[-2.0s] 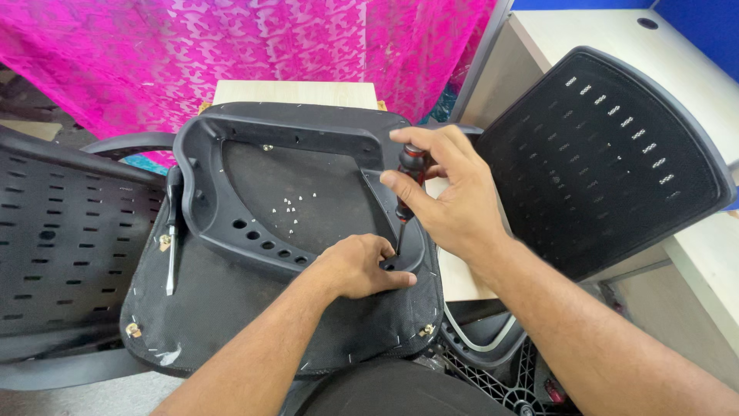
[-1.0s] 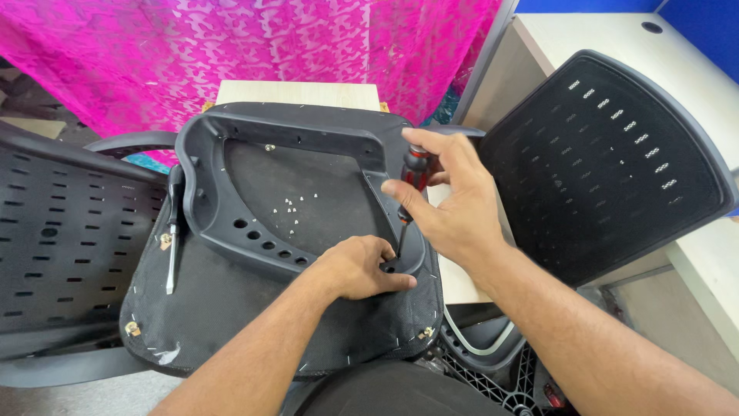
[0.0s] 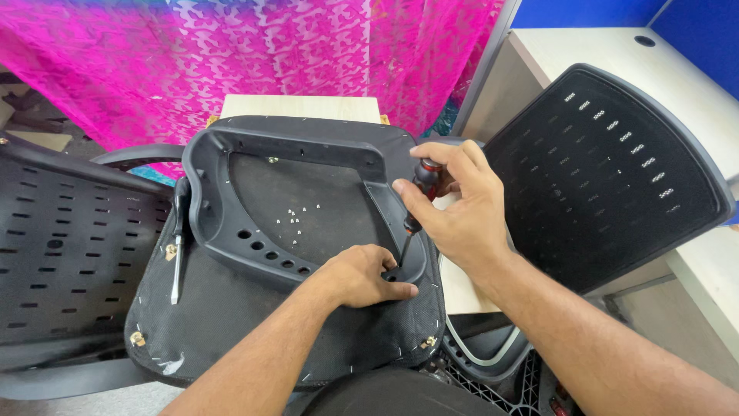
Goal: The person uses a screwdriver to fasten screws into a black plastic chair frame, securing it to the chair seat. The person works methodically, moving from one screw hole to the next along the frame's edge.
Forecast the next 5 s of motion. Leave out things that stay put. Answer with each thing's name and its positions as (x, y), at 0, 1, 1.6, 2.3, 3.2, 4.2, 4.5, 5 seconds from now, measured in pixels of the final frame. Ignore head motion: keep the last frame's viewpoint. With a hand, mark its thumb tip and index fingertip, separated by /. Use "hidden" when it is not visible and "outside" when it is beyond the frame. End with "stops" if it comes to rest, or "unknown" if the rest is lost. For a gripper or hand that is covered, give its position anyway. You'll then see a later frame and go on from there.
red and black screwdriver: (419, 206) (411, 221) (412, 212) (407, 212) (421, 217) (412, 212) stops
right hand: (400, 187)/(408, 147) (417, 206)/(404, 168) (410, 202)/(406, 160) (400, 213)/(399, 163) (411, 199)/(425, 161) (418, 204)/(409, 159) (403, 204)/(410, 154) (415, 206)/(411, 163)

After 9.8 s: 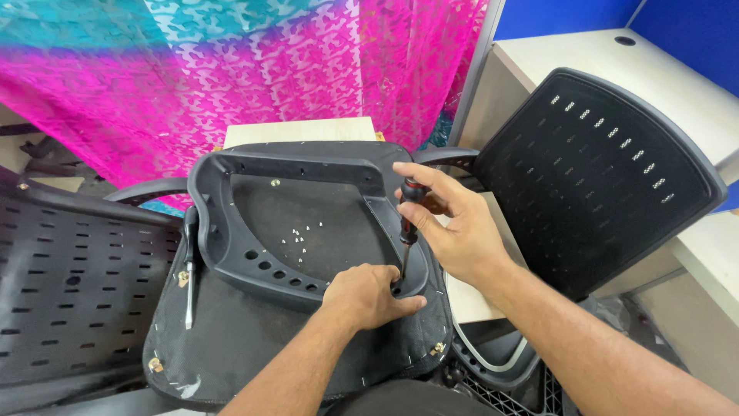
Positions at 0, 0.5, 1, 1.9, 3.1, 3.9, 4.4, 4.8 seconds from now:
red and black screwdriver: (409, 222) (408, 225) (410, 224) (406, 225) (408, 225) (406, 186) (500, 208) (491, 210)
left hand: (422, 308)/(391, 281) (421, 309)/(391, 279) (420, 307)/(391, 280) (419, 310)/(391, 278) (417, 312)/(391, 277) (421, 293)/(391, 278) (318, 231)/(321, 226) (369, 223)/(372, 222)
right hand: (403, 212)/(399, 168) (398, 215)/(397, 172) (393, 217)/(398, 171) (401, 219)/(389, 171) (389, 207)/(394, 162) (400, 165)/(414, 125) (517, 171)/(539, 146) (529, 177)/(534, 168)

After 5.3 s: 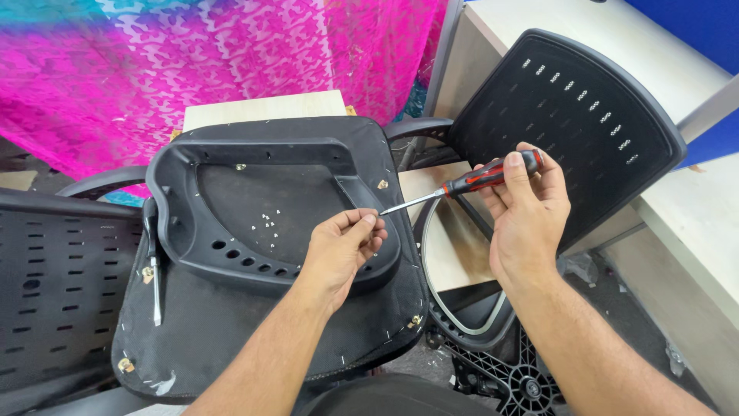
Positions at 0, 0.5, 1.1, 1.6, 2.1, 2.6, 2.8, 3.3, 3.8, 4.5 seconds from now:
red and black screwdriver: (468, 183) (479, 186) (444, 217) (422, 250) (429, 208) (463, 172) (466, 162) (453, 148) (448, 154) (432, 170)
small metal screw: (378, 214) (382, 206) (350, 216) (329, 238) (341, 226) (372, 200) (375, 189) (373, 187) (373, 189) (353, 210)
left hand: (369, 215)/(378, 215) (374, 204)/(383, 205) (341, 215)/(352, 213) (320, 239)/(332, 235) (334, 226)/(343, 229) (363, 201)/(371, 201) (368, 191)/(378, 192) (364, 189)/(372, 191) (355, 183)/(374, 189) (351, 208)/(358, 202)
right hand: (516, 158)/(519, 149) (536, 166)/(541, 158) (500, 205)/(518, 210) (477, 245)/(495, 248) (477, 191)/(509, 152) (484, 142)/(533, 112) (478, 148)/(537, 97) (452, 146)/(509, 87) (457, 148)/(518, 97) (443, 161)/(497, 114)

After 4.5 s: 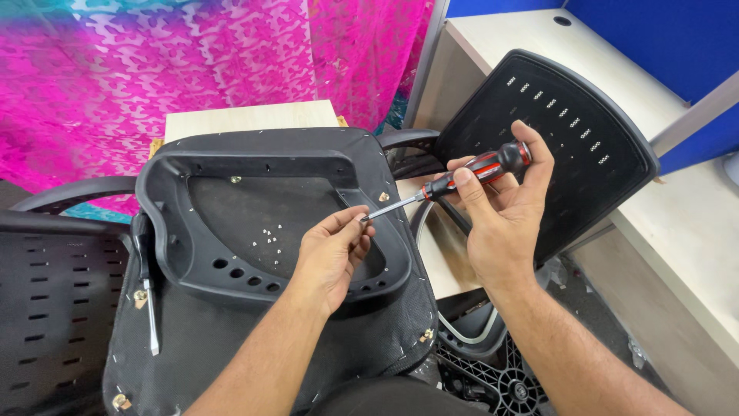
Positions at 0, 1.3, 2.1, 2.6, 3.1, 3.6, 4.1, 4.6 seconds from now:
red and black screwdriver: (453, 180) (451, 157) (451, 158) (402, 156) (377, 164) (368, 172) (376, 178) (407, 164)
small metal screw: (363, 218) (357, 188) (362, 198) (365, 212) (364, 222) hidden hidden hidden
left hand: (361, 217)/(367, 210) (350, 189)/(352, 187) (356, 201)/(363, 194) (365, 214)/(366, 209) (362, 227)/(359, 219) (371, 227)/(372, 236) (374, 228)/(376, 232) (367, 227)/(372, 232)
right hand: (465, 172)/(516, 129) (461, 154)/(537, 108) (458, 158)/(529, 107) (398, 168)/(423, 100) (373, 183)/(372, 117) (362, 186)/(355, 119) (375, 183)/(368, 128) (408, 164)/(424, 104)

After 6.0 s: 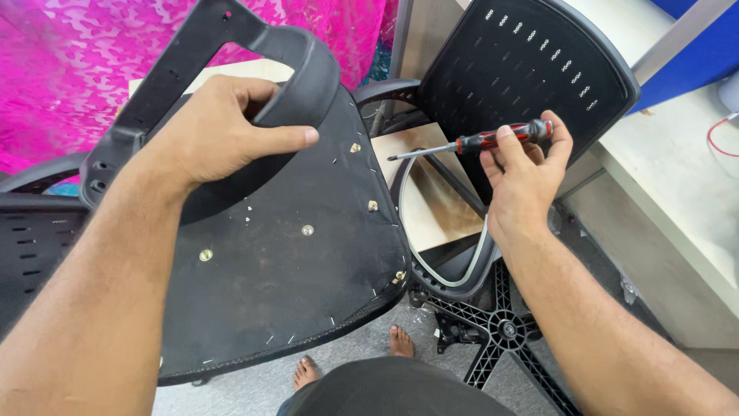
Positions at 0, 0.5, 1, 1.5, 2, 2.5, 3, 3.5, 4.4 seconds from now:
red and black screwdriver: (479, 141) (471, 146) (445, 218) (414, 239) (422, 241) (418, 268) (419, 271) (450, 176) (459, 126)
black plastic armrest frame: (196, 144) (203, 224) (207, 228) (202, 209) (209, 211) (202, 217) (212, 226) stops
left hand: (308, 141)/(297, 123) (349, 257)/(339, 223) (359, 249)/(342, 214) (326, 167)/(320, 156) (328, 166)/(327, 159) (301, 165)/(300, 165) (330, 175)/(331, 171) (366, 175)/(374, 172) (372, 185)/(379, 180)
right hand: (505, 132)/(546, 115) (495, 135)/(536, 116) (412, 169)/(415, 170) (381, 186)/(382, 198) (386, 184)/(386, 196) (381, 212)/(380, 223) (377, 219)/(381, 234) (454, 124)/(450, 111) (511, 80)/(507, 78)

